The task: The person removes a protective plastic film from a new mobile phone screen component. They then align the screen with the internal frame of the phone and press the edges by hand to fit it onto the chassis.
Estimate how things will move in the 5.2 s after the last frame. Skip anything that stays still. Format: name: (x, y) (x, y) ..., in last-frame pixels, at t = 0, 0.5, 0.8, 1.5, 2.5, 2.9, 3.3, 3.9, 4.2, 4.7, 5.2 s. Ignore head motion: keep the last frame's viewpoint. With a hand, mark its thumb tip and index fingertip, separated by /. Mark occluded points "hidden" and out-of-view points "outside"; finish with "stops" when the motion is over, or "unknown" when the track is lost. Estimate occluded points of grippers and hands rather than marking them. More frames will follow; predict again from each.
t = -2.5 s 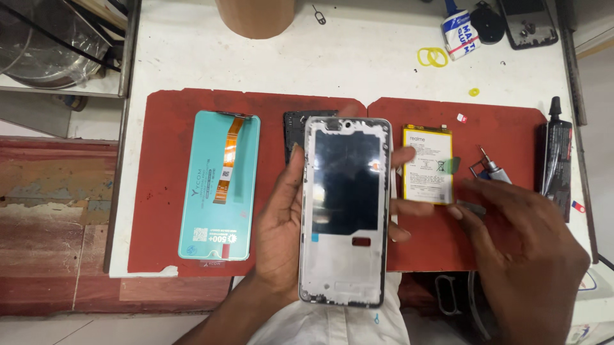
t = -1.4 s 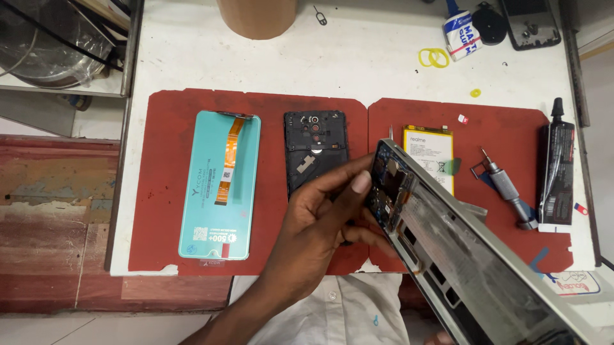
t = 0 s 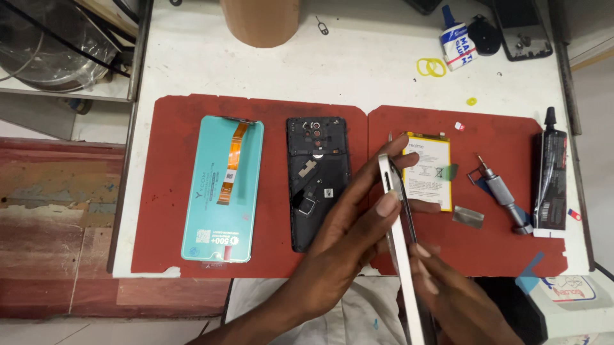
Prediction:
silver phone chassis frame: (405, 254) hidden (432, 194) (467, 146) (462, 145) stops
teal replacement screen with orange flex cable: (223, 190) (223, 190) (223, 190) (224, 183) (231, 180) (226, 187) (226, 188) (219, 190) (227, 192) (253, 194) (250, 198)
black phone back panel: (319, 182) (319, 182) (319, 182) (319, 182) (306, 194) (323, 155) (345, 111) (335, 83) (335, 83) (335, 83) (334, 101)
left hand: (391, 195)/(397, 143) (310, 213)/(329, 114) (247, 174)/(235, 88) (252, 214)/(210, 140) (239, 233)/(237, 139) (240, 234)/(234, 150) (243, 233)/(213, 153) (231, 241)/(205, 168) (233, 240)/(218, 169) (230, 241)/(244, 179) (220, 234)/(208, 171)
right hand: (417, 270)/(415, 248) (439, 288)/(417, 230) (480, 237)/(471, 217) (498, 179)/(511, 171) (287, 225)/(309, 113) (313, 192)/(320, 65) (334, 140)/(336, 38) (250, 181)/(188, 109) (270, 177)/(215, 130) (331, 211)/(306, 133) (328, 137)/(357, 45)

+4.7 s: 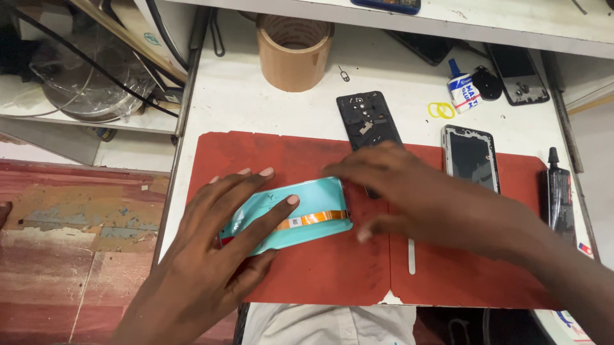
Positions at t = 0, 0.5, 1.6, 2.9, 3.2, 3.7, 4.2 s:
black phone back panel: (370, 134) (363, 141) (361, 136) outside outside outside outside
metal tweezers: (412, 255) (412, 255) (412, 255) (412, 255) (412, 255) (412, 255) (405, 214)
left hand: (274, 255)/(295, 201) (265, 249)/(263, 193) (266, 246)/(263, 196) (269, 255)/(270, 202) (271, 250)/(271, 201) (278, 262)/(276, 208) (283, 262)/(286, 199)
right hand: (357, 233)/(335, 166) (352, 169)/(378, 96) (346, 161)/(387, 89) outside outside (418, 15)/outside (395, 249)/(402, 232)

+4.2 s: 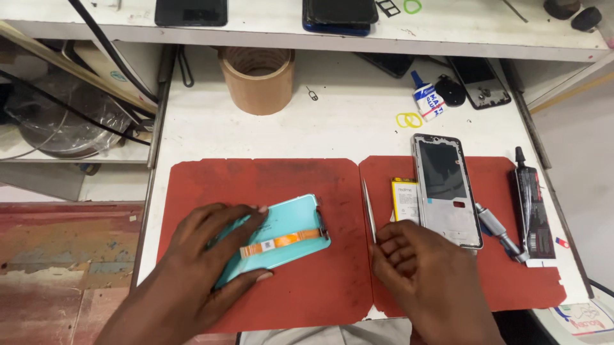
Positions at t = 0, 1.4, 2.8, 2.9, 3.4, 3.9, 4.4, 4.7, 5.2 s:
silver phone chassis frame: (446, 192) (446, 192) (446, 192) (446, 192) (446, 192) (446, 192) (446, 192) (438, 177) (431, 179)
teal replacement screen with orange flex cable: (271, 240) (256, 237) (318, 209) (321, 210) (321, 215) (319, 212) (322, 214) (319, 214) (317, 215)
metal tweezers: (370, 218) (361, 180) stops
left hand: (264, 277)/(262, 215) (231, 286)/(192, 216) (310, 163)/(309, 141) (317, 163)/(319, 128) (319, 168)/(326, 132) (284, 292)/(295, 296) (319, 320)/(312, 305) (317, 310)/(314, 305) (315, 302)/(324, 295)
right hand: (373, 253)/(381, 236) (310, 259)/(308, 188) (357, 252)/(355, 245) (360, 256)/(361, 249) (351, 295)/(357, 250) (353, 305)/(340, 282) (374, 266)/(373, 248) (346, 208)/(362, 188) (327, 287)/(322, 276)

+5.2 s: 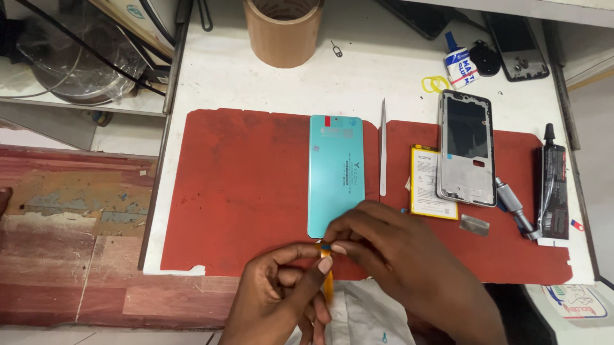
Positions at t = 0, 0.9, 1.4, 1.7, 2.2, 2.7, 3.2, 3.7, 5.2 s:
small blue protective film strip: (326, 247) hidden hidden (343, 252) (342, 252) (328, 250) (329, 250) (329, 248) hidden
right hand: (341, 249)/(336, 239) (333, 252)/(322, 242) (336, 248)/(322, 241) (334, 249)/(321, 242) (333, 247)/(322, 239) (336, 266)/(338, 247) (336, 258)/(329, 244) (332, 255)/(320, 239) (367, 255)/(329, 247)

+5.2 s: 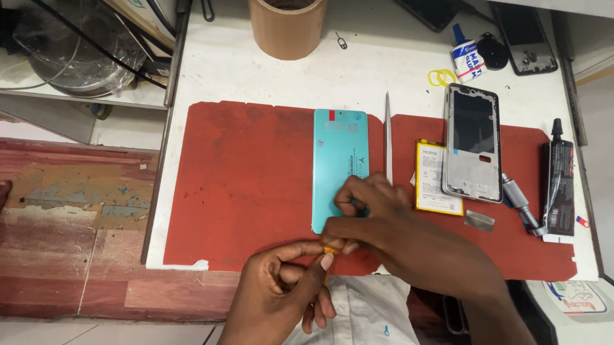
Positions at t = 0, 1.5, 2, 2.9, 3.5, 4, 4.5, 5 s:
left hand: (327, 262)/(341, 254) (305, 251)/(319, 251) (303, 217)/(331, 183) (296, 215)/(327, 186) (310, 203)/(315, 161) (312, 209)/(314, 148) (315, 210)/(316, 145) (320, 259)/(327, 233)
right hand: (370, 251)/(332, 242) (352, 247)/(347, 232) (340, 248)/(342, 230) (361, 222)/(342, 208) (360, 220)/(341, 204) (359, 221)/(342, 207) (355, 220)/(344, 201) (341, 216)/(356, 194)

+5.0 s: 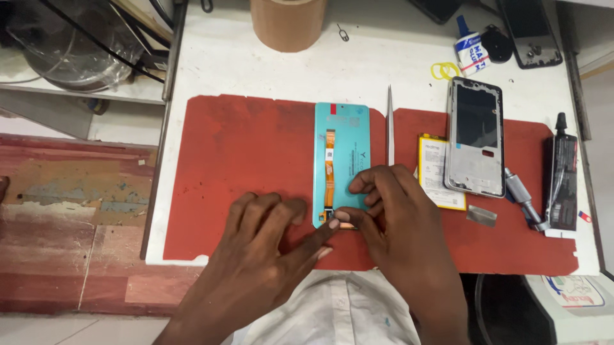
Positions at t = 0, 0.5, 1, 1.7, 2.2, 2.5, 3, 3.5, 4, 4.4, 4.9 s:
teal replacement screen with orange flex cable: (342, 166) (341, 164) (344, 166) (346, 167) (346, 166) (346, 165) (347, 166) (346, 166) (349, 165) (350, 166) (359, 170)
left hand: (322, 255)/(329, 229) (314, 250)/(323, 221) (310, 238)/(315, 200) (322, 207)/(338, 161) (336, 182)/(319, 97) (342, 158)/(322, 78) (326, 151)/(314, 90) (326, 226)/(326, 178) (266, 215)/(262, 201) (278, 228)/(271, 211) (300, 247)/(299, 225)
right hand: (343, 211)/(359, 189) (339, 211)/(358, 192) (335, 216)/(357, 192) (338, 218)/(359, 189) (336, 214)/(359, 192) (338, 214)/(359, 194) (337, 213)/(359, 192) (336, 214)/(359, 190) (369, 214)/(366, 200) (340, 251)/(349, 216) (415, 203)/(445, 182)

